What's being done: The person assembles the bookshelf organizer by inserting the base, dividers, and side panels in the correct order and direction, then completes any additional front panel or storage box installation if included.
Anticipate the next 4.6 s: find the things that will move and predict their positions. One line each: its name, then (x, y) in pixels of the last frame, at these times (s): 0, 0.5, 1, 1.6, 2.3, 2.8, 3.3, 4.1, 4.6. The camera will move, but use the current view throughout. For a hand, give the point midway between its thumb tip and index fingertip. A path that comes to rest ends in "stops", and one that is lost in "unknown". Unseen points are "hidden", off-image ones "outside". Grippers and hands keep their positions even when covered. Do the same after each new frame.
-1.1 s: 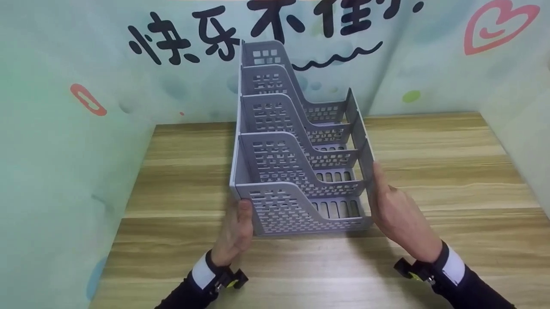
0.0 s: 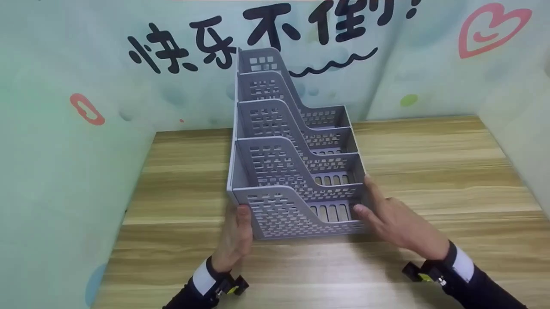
gray plastic file organizer: (294, 161) (295, 160) (295, 160) (286, 161) (298, 158) (320, 151) stops
narrow gray front panel: (358, 161) (361, 162) (362, 161) (348, 198) (346, 220) (329, 225) (323, 222) stops
left hand: (248, 189) (248, 187) (241, 179) (203, 157) (242, 178) (252, 157) (251, 154) (246, 193) (230, 194)
right hand: (359, 184) (362, 171) (360, 157) (366, 166) (387, 152) (399, 197) (395, 201) (399, 183) (404, 177)

